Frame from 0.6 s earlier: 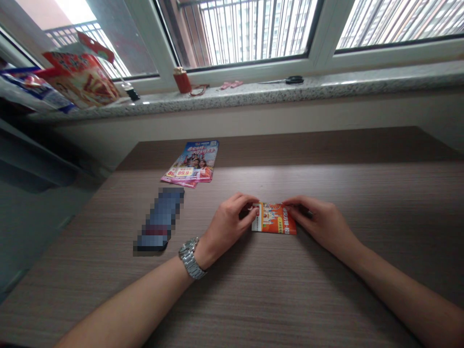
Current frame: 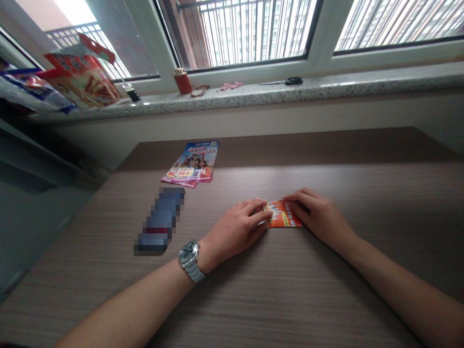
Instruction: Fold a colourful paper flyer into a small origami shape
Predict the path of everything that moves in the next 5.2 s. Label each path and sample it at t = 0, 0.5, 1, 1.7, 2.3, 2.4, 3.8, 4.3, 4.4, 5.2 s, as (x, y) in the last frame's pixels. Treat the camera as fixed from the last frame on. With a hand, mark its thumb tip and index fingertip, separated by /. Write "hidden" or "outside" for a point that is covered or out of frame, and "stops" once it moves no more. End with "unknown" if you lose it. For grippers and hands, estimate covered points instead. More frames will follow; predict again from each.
orange and white paper flyer: (279, 215) (277, 215) (274, 215) (275, 213) (277, 214) (277, 214) (272, 207) (275, 209) stops
left hand: (266, 226)/(275, 216) (268, 226)/(279, 218) (267, 222)/(274, 207) (272, 225)/(273, 208) (270, 225)/(273, 208) (270, 225)/(272, 208) (269, 229)/(275, 211) (279, 250)/(285, 227) stops
right hand: (291, 204)/(284, 204) (285, 210)/(275, 201) (279, 216)/(270, 199) (273, 223)/(270, 198) (289, 222)/(279, 200) (290, 222)/(280, 201) (297, 218)/(282, 209) (292, 219)/(282, 214) (291, 217)/(286, 214) (287, 193)/(287, 197)

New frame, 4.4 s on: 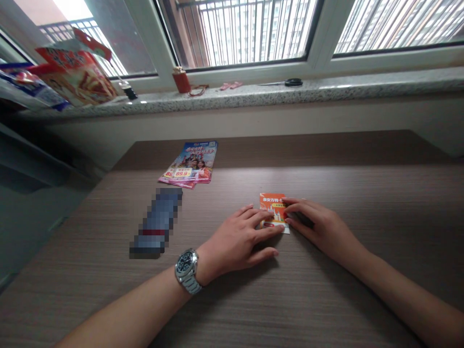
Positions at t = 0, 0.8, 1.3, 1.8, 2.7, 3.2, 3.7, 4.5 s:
left hand: (279, 254)/(286, 231) (276, 255)/(284, 231) (276, 251)/(284, 229) (274, 243)/(279, 226) (268, 229)/(273, 216) (266, 228)/(269, 211) stops
right hand: (291, 220)/(285, 217) (287, 195)/(287, 199) (289, 220)/(281, 215) (290, 221)/(281, 213) (287, 227)/(279, 220) (287, 229)/(278, 221) (284, 233)/(276, 226) (283, 231)/(275, 228)

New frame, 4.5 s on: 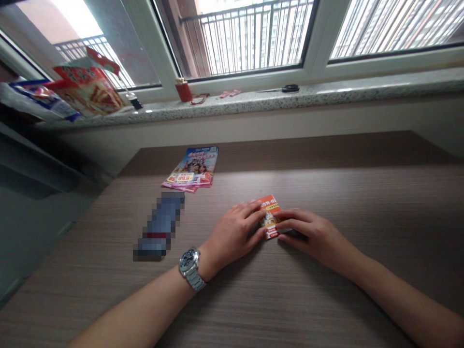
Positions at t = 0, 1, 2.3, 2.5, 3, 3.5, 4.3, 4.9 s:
orange and white paper flyer: (270, 217) (271, 217) (272, 216) (276, 214) (272, 206) (272, 208) stops
left hand: (266, 231)/(270, 214) (267, 231)/(270, 215) (267, 235)/(260, 211) (267, 234)/(267, 220) (265, 242)/(285, 224) (265, 246)/(284, 228) (266, 243)/(280, 225) (265, 243)/(280, 225)
right hand: (283, 234)/(275, 231) (280, 235)/(275, 230) (294, 221)/(295, 225) (299, 215)/(302, 221) (299, 212)/(305, 214) (293, 223)/(282, 214) (292, 230)/(282, 221) (295, 230)/(286, 222)

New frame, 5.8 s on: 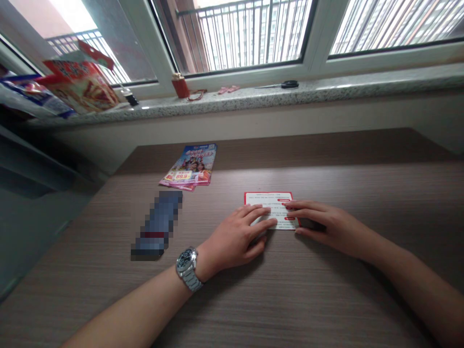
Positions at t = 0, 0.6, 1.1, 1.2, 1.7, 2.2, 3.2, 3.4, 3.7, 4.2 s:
left hand: (263, 240)/(278, 223) (265, 240)/(279, 223) (272, 236)/(273, 226) (271, 233)/(273, 226) (274, 240)/(279, 223) (278, 258)/(282, 230) (279, 259)/(284, 227) (279, 259)/(284, 228) stops
right hand: (299, 230)/(287, 220) (302, 228)/(290, 223) (297, 228)/(289, 226) (297, 227)/(290, 228) (300, 223)/(292, 225) (294, 214)/(289, 217) (279, 208)/(282, 210) (281, 211)/(279, 209) (287, 228)/(274, 218) (290, 233)/(275, 220)

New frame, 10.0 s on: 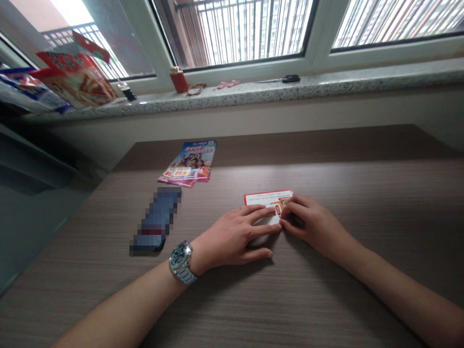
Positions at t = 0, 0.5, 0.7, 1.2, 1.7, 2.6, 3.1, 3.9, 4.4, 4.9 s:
right hand: (284, 220)/(284, 220) (297, 198)/(299, 202) (300, 197)/(302, 201) (286, 220)/(287, 223) (288, 220)/(288, 222) (299, 198)/(302, 202) (287, 215)/(288, 217) (298, 199)/(301, 203) (288, 214)/(288, 215) (284, 218)/(285, 220)

